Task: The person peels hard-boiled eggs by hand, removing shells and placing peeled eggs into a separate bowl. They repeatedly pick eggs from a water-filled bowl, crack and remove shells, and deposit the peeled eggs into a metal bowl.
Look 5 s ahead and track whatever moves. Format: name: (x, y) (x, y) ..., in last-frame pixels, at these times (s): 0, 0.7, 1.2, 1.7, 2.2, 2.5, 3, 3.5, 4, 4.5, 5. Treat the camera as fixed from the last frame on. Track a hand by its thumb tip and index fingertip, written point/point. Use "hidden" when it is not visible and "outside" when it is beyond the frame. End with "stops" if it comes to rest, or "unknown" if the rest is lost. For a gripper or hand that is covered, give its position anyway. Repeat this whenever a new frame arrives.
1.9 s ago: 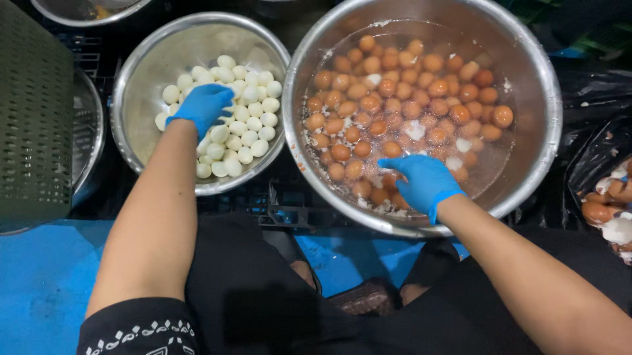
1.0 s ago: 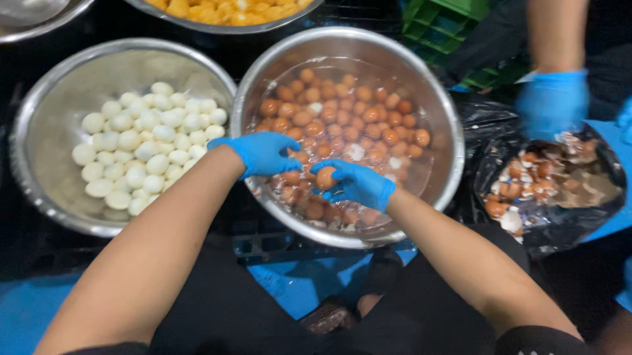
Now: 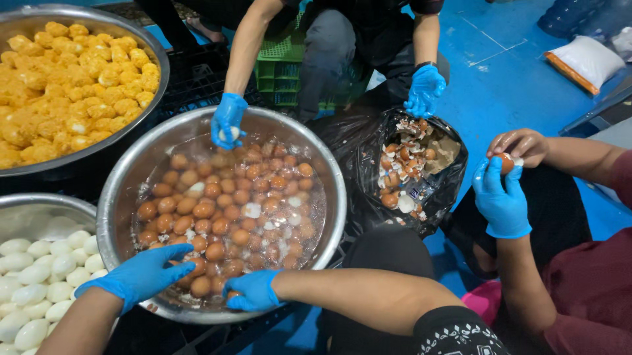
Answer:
hard-boiled egg: (233, 296) (241, 223) (243, 224) (237, 215) (237, 221) (239, 220) (234, 223) (239, 226) (237, 222) (233, 227) (231, 225)
left hand: (196, 268)/(193, 249) (228, 243)/(225, 217) (239, 231)/(234, 203) (225, 225)/(228, 201) (238, 241)/(227, 204) (237, 241)/(231, 203) (232, 241)/(228, 207) (239, 245)/(229, 210) (237, 237)/(228, 205) (240, 238)/(231, 213) (222, 233)/(227, 213)
right hand: (220, 298)/(216, 282) (246, 210)/(229, 216) (253, 209)/(233, 213) (247, 231)/(239, 199) (246, 230)/(237, 200) (246, 237)/(238, 199) (249, 231)/(238, 198) (252, 224)/(240, 203) (251, 230)/(238, 203) (256, 235)/(229, 208) (259, 219)/(240, 204)

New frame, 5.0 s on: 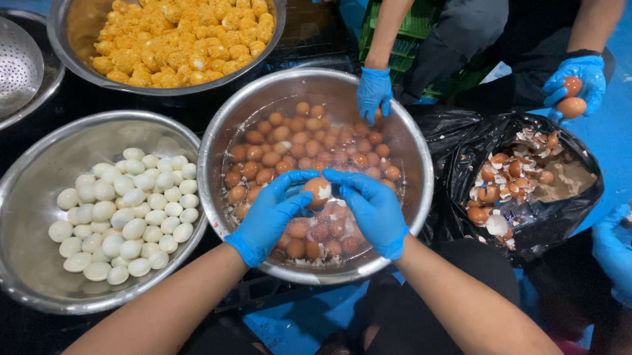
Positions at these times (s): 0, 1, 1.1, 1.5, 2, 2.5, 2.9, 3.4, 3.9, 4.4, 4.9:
hard-boiled egg: (317, 191) (315, 195) (316, 195) (317, 199) (311, 202) (314, 201) (307, 195) (302, 193) (308, 191) (309, 200) (313, 197)
left hand: (308, 196)/(315, 178) (319, 213)/(315, 179) (317, 212)/(315, 180) (310, 204)/(313, 184) (319, 210)/(314, 191) (319, 212)/(315, 187) (312, 206)/(306, 180) (308, 202)/(306, 181) (306, 204)/(304, 177) (316, 210)/(312, 188) (313, 205)/(313, 182)
right hand: (344, 193)/(330, 173) (331, 192)/(319, 175) (333, 193)/(321, 177) (334, 190)/(322, 177) (323, 201)/(312, 183) (330, 193)/(317, 185) (330, 195)/(317, 178) (320, 203)/(314, 190) (334, 190)/(319, 177) (323, 202)/(314, 182) (331, 196)/(322, 180)

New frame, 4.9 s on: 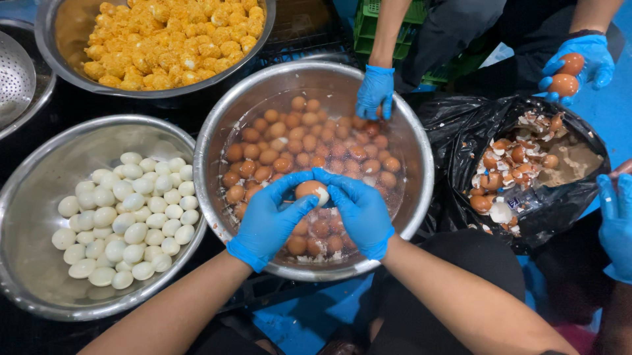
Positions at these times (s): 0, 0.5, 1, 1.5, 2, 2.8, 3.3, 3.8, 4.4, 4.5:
hard-boiled egg: (312, 193) (307, 195) (309, 205) (314, 199) (308, 199) (304, 201) (290, 192) (296, 193) (320, 197) (323, 200)
left hand: (313, 201)/(311, 177) (311, 201)/(309, 181) (315, 207)/(311, 190) (315, 210)/(314, 183) (314, 207)/(308, 187) (307, 204)/(304, 189) (280, 183)/(293, 177) (289, 186)/(300, 182) (308, 186)/(323, 178) (311, 190)/(328, 180)
right hand: (331, 191)/(320, 175) (322, 199)/(314, 180) (323, 201)/(311, 184) (336, 184)/(324, 173) (322, 198)/(315, 182) (324, 196)/(314, 187) (533, 108)/(526, 102) (491, 178)/(513, 147) (326, 220)/(317, 175) (331, 218)/(326, 179)

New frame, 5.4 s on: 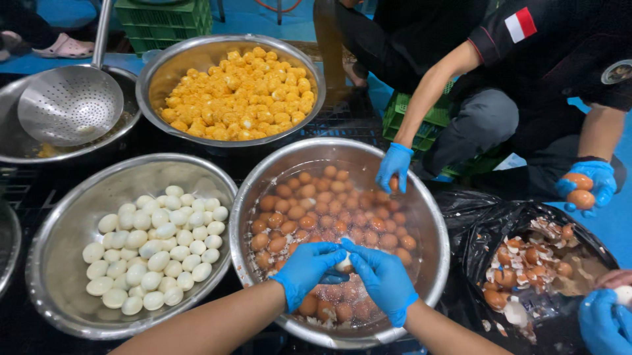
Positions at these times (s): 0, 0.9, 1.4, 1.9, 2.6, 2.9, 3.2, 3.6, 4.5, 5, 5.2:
left hand: (342, 253)/(348, 252) (336, 257)/(341, 243) (351, 279)/(353, 258) (350, 278)/(353, 255) (350, 272)/(348, 247) (348, 265)/(351, 254) (347, 265)/(349, 253) (351, 268)/(352, 248) (350, 275)/(351, 254) (350, 283)/(351, 246) (347, 269)/(349, 242)
right hand: (353, 259)/(345, 244) (367, 260)/(358, 233) (356, 263)/(347, 245) (362, 257)/(353, 245) (357, 264)/(351, 243) (355, 265)/(348, 247) (357, 264)/(350, 246) (368, 249)/(361, 241) (358, 260)/(350, 243) (364, 257)/(358, 247) (368, 252)/(359, 244)

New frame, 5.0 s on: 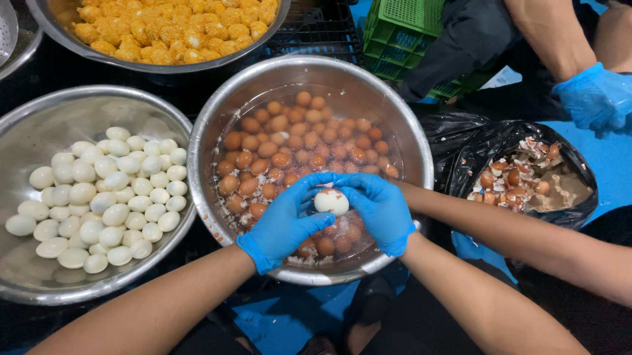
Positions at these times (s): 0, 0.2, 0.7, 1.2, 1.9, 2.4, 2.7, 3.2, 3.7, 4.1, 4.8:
hard-boiled egg: (331, 202) (326, 195) (317, 191) (325, 196) (331, 198) (331, 195) (326, 193) (336, 206) (342, 204) (342, 187) (341, 192)
eggshell pieces: hidden hidden (347, 207) hidden hidden hidden (336, 214) (342, 212) (347, 209) stops
left hand: (330, 222)/(330, 181) (326, 207)/(327, 177) (307, 192)/(317, 176) (329, 207)/(325, 182) (334, 219)/(329, 178) (333, 219)/(334, 173) (329, 216)/(323, 176) (341, 230)/(345, 186) (338, 225)/(340, 194) (326, 199)/(322, 183) (309, 186)/(306, 177)
right hand: (345, 192)/(338, 181) (349, 186)/(338, 177) (347, 183)/(334, 190) (332, 193)/(322, 185) (346, 185)/(335, 184) (348, 184)/(338, 184) (345, 187)/(324, 184) (352, 186)/(330, 188) (355, 179)/(332, 194) (360, 177)/(338, 175) (356, 178)/(336, 178)

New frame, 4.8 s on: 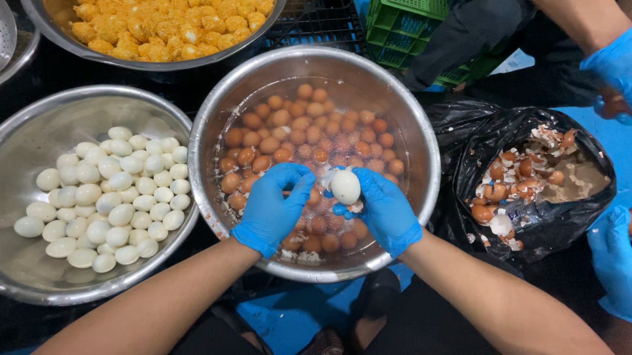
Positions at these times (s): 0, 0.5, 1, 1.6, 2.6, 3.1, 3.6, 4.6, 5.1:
hard-boiled egg: (345, 186) (337, 194) (346, 186) (341, 191) (323, 205) (321, 191) (316, 206) (294, 183) (293, 154)
eggshell pieces: (355, 206) (349, 212) (357, 205) hidden hidden hidden hidden (549, 195) hidden
left hand: (311, 182)/(309, 173) (335, 202)/(319, 192) (310, 188)/(310, 182) (315, 186)/(326, 186) (308, 184)/(326, 188) (325, 167)/(334, 164) (317, 208)/(321, 172) (285, 166)/(309, 161) (278, 140)/(300, 128)
right hand: (360, 172)/(340, 172) (354, 176)/(331, 180) (363, 170)/(343, 169) (354, 181)/(339, 175) (335, 203)/(325, 180) (327, 179)/(323, 167) (336, 194)/(329, 175) (534, 175)/(522, 175) (389, 162)/(390, 141)

